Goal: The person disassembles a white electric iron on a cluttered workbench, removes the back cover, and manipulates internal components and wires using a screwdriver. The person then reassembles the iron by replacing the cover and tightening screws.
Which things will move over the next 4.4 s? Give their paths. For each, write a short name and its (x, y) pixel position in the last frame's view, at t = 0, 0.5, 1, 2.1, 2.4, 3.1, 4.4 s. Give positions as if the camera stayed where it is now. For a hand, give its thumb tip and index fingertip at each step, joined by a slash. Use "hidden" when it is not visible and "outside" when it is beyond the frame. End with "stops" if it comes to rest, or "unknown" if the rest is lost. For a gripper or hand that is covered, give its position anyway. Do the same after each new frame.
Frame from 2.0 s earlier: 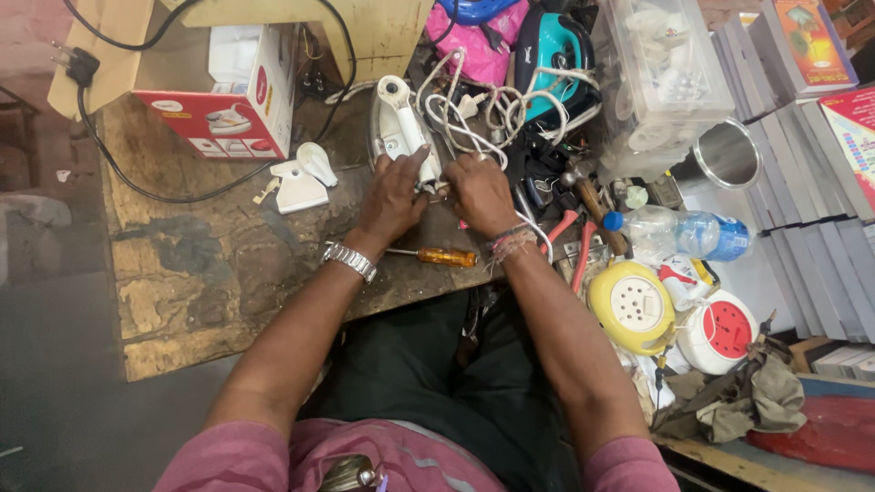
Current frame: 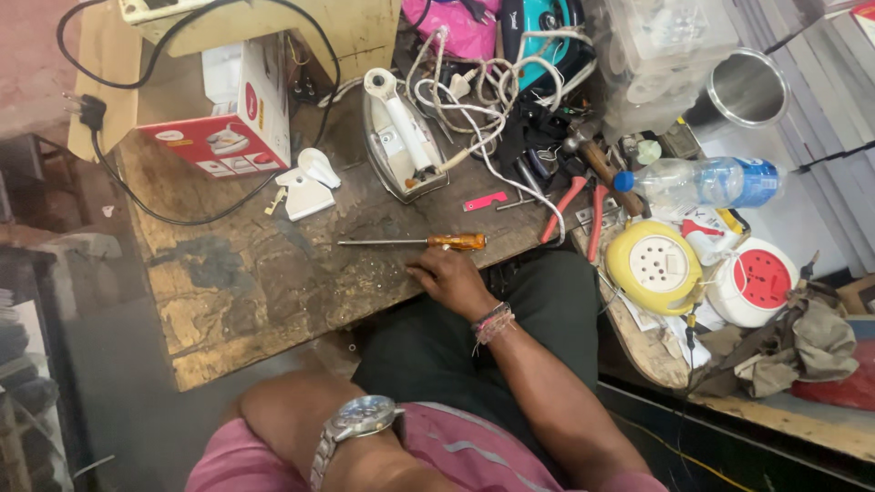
white electric iron: (402, 139) (402, 139) (402, 139) (393, 128) (397, 144) (417, 174) (422, 189)
white flat back cover plate: (306, 197) (306, 197) (306, 197) (334, 170) (342, 167) (301, 190) (301, 190)
small cream plastic lever: (276, 201) (276, 201) (276, 201) hidden hidden (282, 196) (379, 163)
right hand: (412, 274)/(414, 265) (407, 274)/(408, 266) (408, 273)/(408, 263) (392, 143)/(400, 106) (420, 160)/(407, 127) (454, 182)/(447, 150) (396, 162)/(388, 152)

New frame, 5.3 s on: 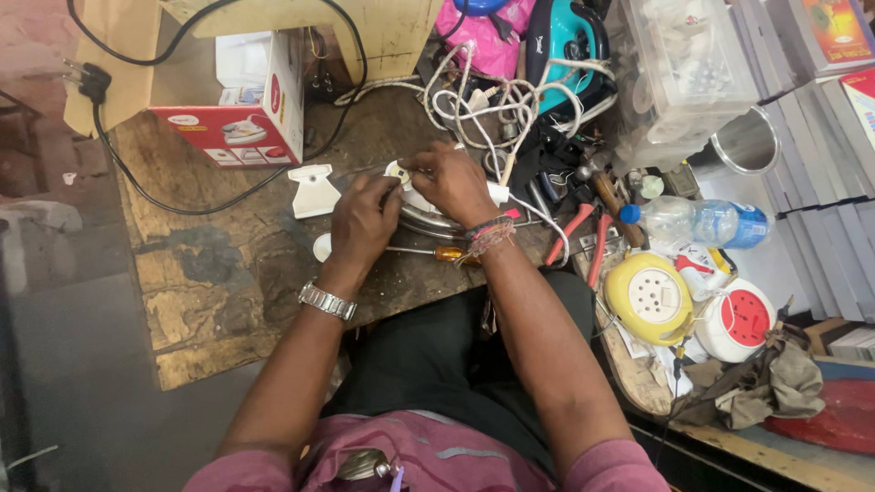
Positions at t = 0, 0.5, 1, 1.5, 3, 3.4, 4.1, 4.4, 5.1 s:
white teardrop-shaped plastic cap: (323, 247) (323, 247) (323, 247) (323, 247) (323, 247) (323, 247) (362, 261) (331, 252) (434, 184)
left hand: (398, 190)/(395, 181) (392, 172)/(386, 157) (394, 166)/(403, 160) (392, 167)/(407, 158) (320, 201)/(313, 187) (317, 223)/(309, 208) (341, 272)/(349, 238) (316, 260)/(321, 222) (414, 174)/(422, 162)
right hand: (415, 176)/(408, 165) (416, 177)/(410, 165) (413, 171)/(412, 163) (411, 172)/(409, 154) (425, 286)/(418, 273) (407, 278)/(400, 268) (407, 284)/(400, 271) (450, 269)/(439, 248) (496, 225)/(500, 218)

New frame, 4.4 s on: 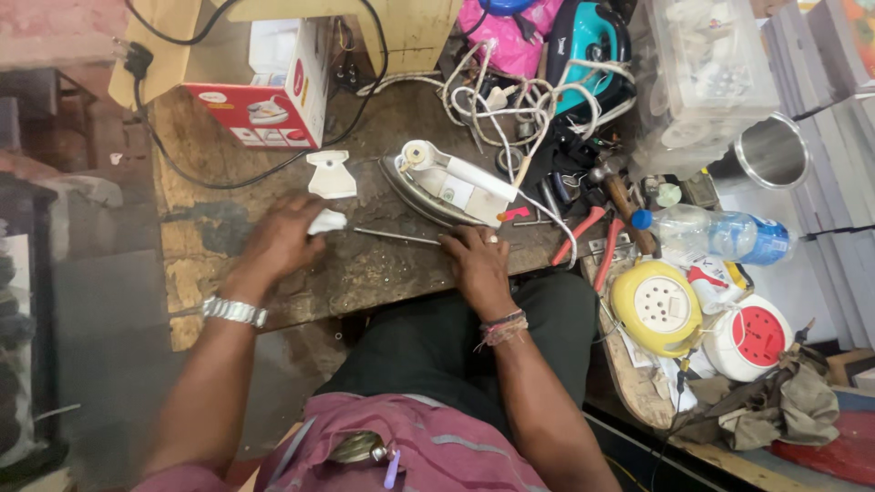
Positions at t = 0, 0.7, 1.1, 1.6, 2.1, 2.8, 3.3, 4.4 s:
white teardrop-shaped plastic cap: (327, 221) (426, 160) (439, 158) (442, 153) (430, 146) (446, 164) stops
left hand: (322, 239)/(329, 202) (420, 161)/(431, 150) (428, 160)/(434, 149) (418, 152)/(430, 146) (416, 164)/(419, 132) (423, 175)/(440, 145) stops
right hand: (451, 258)/(441, 237) (500, 218)/(504, 212) (515, 204)/(509, 198) stops

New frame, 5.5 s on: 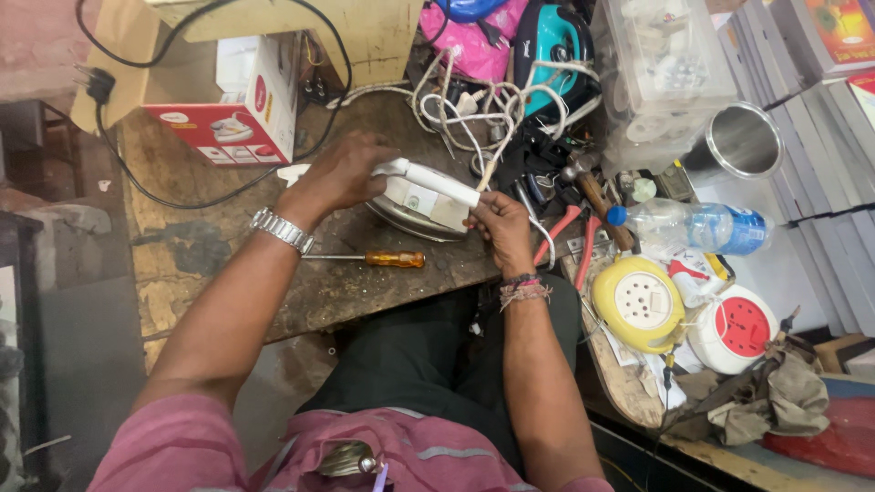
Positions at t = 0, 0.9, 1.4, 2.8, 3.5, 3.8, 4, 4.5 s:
white electric iron: (427, 200) (427, 199) (427, 199) (424, 201) (433, 200) (432, 200) (432, 201) (427, 169)
white teardrop-shaped plastic cap: (391, 167) (392, 165) (395, 165) (393, 167) (397, 161) (369, 156) (371, 153) (405, 151)
left hand: (382, 183)/(397, 159) (383, 177)/(399, 153) (385, 178)/(401, 154) (390, 180)/(402, 158) (403, 190)/(410, 150) (406, 178)/(415, 155) (408, 171)/(415, 163) (403, 173)/(404, 153)
right hand: (474, 203)/(471, 198) (474, 200)/(472, 194) (472, 216)/(474, 203) (469, 219)/(473, 207) (466, 219)/(472, 201) (465, 218)/(471, 200) (466, 216)/(471, 200) (420, 190)/(433, 155)

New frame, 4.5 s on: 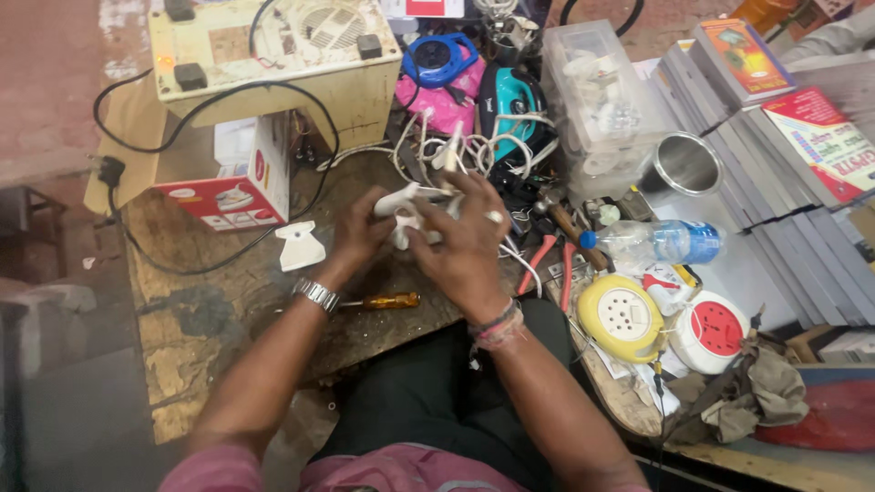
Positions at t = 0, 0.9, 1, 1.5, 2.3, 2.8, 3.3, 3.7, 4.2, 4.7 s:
white electric iron: (414, 216) (427, 229) (427, 229) (433, 226) (437, 229) (437, 227) (430, 220) (438, 228) stops
orange-handled screwdriver: (372, 302) (371, 304) (372, 303) (464, 309) (479, 174) (437, 202) (413, 271) (467, 157) (443, 151) (454, 140)
left hand: (392, 221)/(392, 203) (411, 225)/(415, 198) (412, 223)/(416, 195) (413, 222)/(419, 200) (412, 221)/(421, 206) (413, 220)/(421, 204) stops
right hand: (412, 234)/(420, 203) (398, 335)/(391, 304) (401, 322)/(390, 293) (477, 332)/(494, 287) (493, 181)/(542, 122) (458, 220)/(449, 175) (429, 313)/(371, 303) (451, 174)/(478, 94) (441, 158)/(431, 78) (427, 147)/(445, 67)

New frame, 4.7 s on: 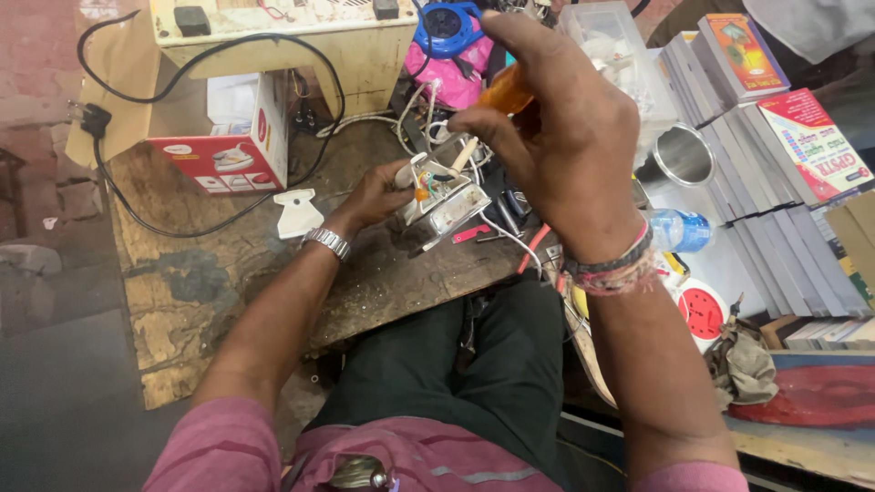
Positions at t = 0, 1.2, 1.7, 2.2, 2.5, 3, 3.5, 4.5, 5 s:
orange-handled screwdriver: (492, 107) (483, 115) (504, 116) (499, 126) (508, 129) (511, 129) (517, 134) (511, 133) (515, 145)
right hand: (465, 112)/(501, 25) (471, 124)/(486, 38) (479, 130)/(519, 41) (494, 136)/(524, 53) (484, 145)/(523, 61) (507, 144)/(538, 64) (509, 140)/(523, 78) (497, 135)/(542, 75) (519, 145)/(573, 84)

